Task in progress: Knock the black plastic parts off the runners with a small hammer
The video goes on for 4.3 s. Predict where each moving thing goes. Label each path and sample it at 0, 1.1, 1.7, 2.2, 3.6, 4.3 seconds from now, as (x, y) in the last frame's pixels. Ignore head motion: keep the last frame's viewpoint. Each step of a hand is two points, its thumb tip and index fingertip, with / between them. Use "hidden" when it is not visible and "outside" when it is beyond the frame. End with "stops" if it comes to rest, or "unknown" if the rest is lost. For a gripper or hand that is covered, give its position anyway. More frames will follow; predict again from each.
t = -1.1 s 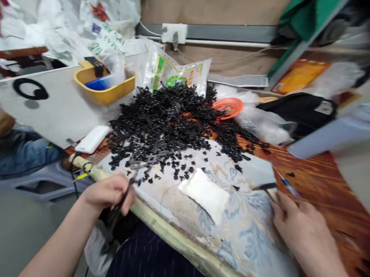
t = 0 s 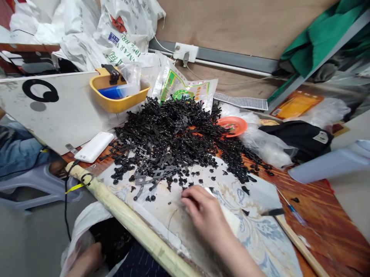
small black plastic pin: hidden (195, 212) (209, 211) (209, 211) (209, 211) hidden
left hand: (122, 254)/(124, 249) (193, 209)/(191, 219) (200, 203)/(198, 207) (184, 212)/(183, 218) (166, 165)/(164, 170) (172, 167)/(169, 164)
right hand: (185, 199)/(181, 202) (225, 204)/(222, 211) (218, 189)/(215, 191) (208, 197)/(209, 203) (233, 219)/(229, 230) (172, 162)/(173, 160)

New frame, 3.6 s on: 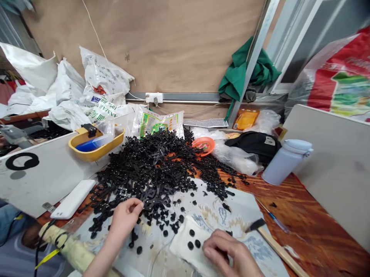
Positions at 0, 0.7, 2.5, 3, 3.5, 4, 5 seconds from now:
black plastic linked arms: hidden hidden hidden hidden hidden (174, 160) (176, 236)
left hand: (143, 204)/(143, 210) (150, 204)/(148, 201) unknown
right hand: (206, 249)/(207, 264) (154, 198)/(156, 195) (154, 150)/(154, 148) (156, 158)/(154, 152) (126, 154)/(127, 152) (174, 153)/(169, 143) (201, 186)/(195, 176)

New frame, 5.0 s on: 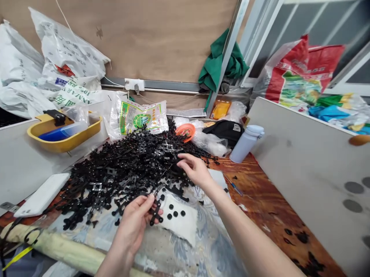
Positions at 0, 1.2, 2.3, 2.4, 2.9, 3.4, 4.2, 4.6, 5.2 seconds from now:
small hammer with wooden handle: hidden (255, 226) (240, 210) (239, 209) (219, 208) (222, 209) (211, 203) (202, 210) (218, 211)
black plastic linked arms: (155, 209) (178, 251) (181, 234) (180, 232) (185, 221) (186, 220) (187, 225) (187, 226) (165, 227)
left hand: (158, 194)/(154, 203) (186, 239)/(179, 252) (183, 223)/(178, 233) (182, 221)/(177, 232) (186, 211)/(182, 224) (187, 211)/(182, 225) (186, 212)/(180, 227) (185, 214)/(181, 227) (170, 217)/(162, 229)
right hand: (179, 167)/(174, 159) (188, 222)/(182, 223) (238, 210)/(240, 206) (240, 211)/(240, 208) (225, 219)/(223, 230) (226, 220)/(224, 231) (215, 222)/(205, 201) (215, 225)/(204, 207) (225, 221)/(218, 211)

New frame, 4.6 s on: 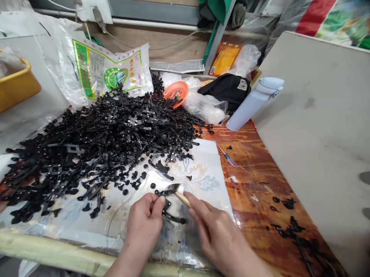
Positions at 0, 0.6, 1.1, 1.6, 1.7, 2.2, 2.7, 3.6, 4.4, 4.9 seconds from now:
small hammer with wooden handle: (183, 199) (205, 191) (203, 190) (203, 190) (204, 190) (166, 197) (170, 199) (214, 193) (231, 207) (231, 207)
black plastic linked arms: (166, 209) (137, 217) (137, 213) (142, 210) (142, 209) (137, 212) (135, 211) (151, 202) (148, 229) (136, 223)
small black plastic pin: (158, 195) (158, 195) (158, 195) (158, 195) (158, 195) hidden hidden hidden hidden (166, 201)
left hand: (165, 196)/(159, 211) (144, 205)/(134, 219) (147, 204)/(134, 215) (153, 201)/(141, 212) (154, 202)/(141, 212) (150, 202)/(142, 213) (147, 205)/(141, 214) (149, 192)/(153, 198) (136, 227)/(127, 204) (150, 205)/(142, 222)
right hand: (199, 211)/(187, 189) (212, 199)/(204, 187) (211, 200)/(202, 187) (212, 201)/(203, 189) (212, 201)/(203, 189) (181, 211)/(168, 193) (181, 212)/(168, 192) (196, 191)/(195, 178) (158, 251)/(164, 248) (179, 202)/(174, 200)

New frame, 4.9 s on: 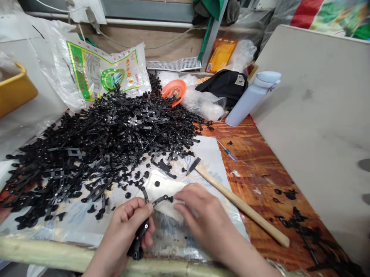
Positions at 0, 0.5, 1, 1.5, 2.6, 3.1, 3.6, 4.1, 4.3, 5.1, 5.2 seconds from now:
small hammer with wooden handle: (236, 200) (236, 200) (226, 195) (226, 195) (179, 204) (212, 189) (182, 208) (208, 192) stops
black plastic linked arms: (143, 222) (134, 227) (147, 231) (151, 232) (147, 231) (140, 217) (144, 202) (148, 204) (148, 197) (150, 202) (150, 201)
small black plastic pin: (171, 199) (162, 200) (164, 201) (164, 201) hidden hidden hidden hidden hidden hidden hidden
left hand: (155, 203)/(148, 220) (149, 204)/(141, 219) (157, 208)/(149, 220) (161, 210)/(152, 222) (157, 206)/(145, 218) (152, 198)/(142, 210) (154, 197)/(143, 207) (156, 196)/(144, 208) (157, 190)/(145, 201) (158, 194)/(148, 204) (158, 195)/(149, 204)
right hand: (184, 199)/(179, 198) (172, 200)/(165, 196) (207, 182)/(208, 179) (210, 180)/(208, 179) (193, 219)/(179, 196) (217, 195)/(207, 182) (193, 216)/(179, 200) (213, 199)/(206, 198) (215, 199)/(208, 201) (215, 200)/(207, 198) (216, 201)/(207, 197)

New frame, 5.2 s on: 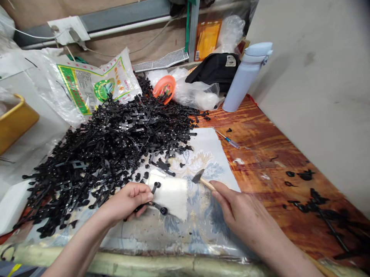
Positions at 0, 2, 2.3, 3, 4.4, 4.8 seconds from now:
small hammer with wooden handle: (208, 185) (213, 166) (204, 199) stops
right hand: (217, 193)/(209, 190) (210, 170)/(208, 158) (124, 212)/(126, 209) (129, 227)/(133, 229) (159, 203)/(154, 188) (157, 191)/(155, 196)

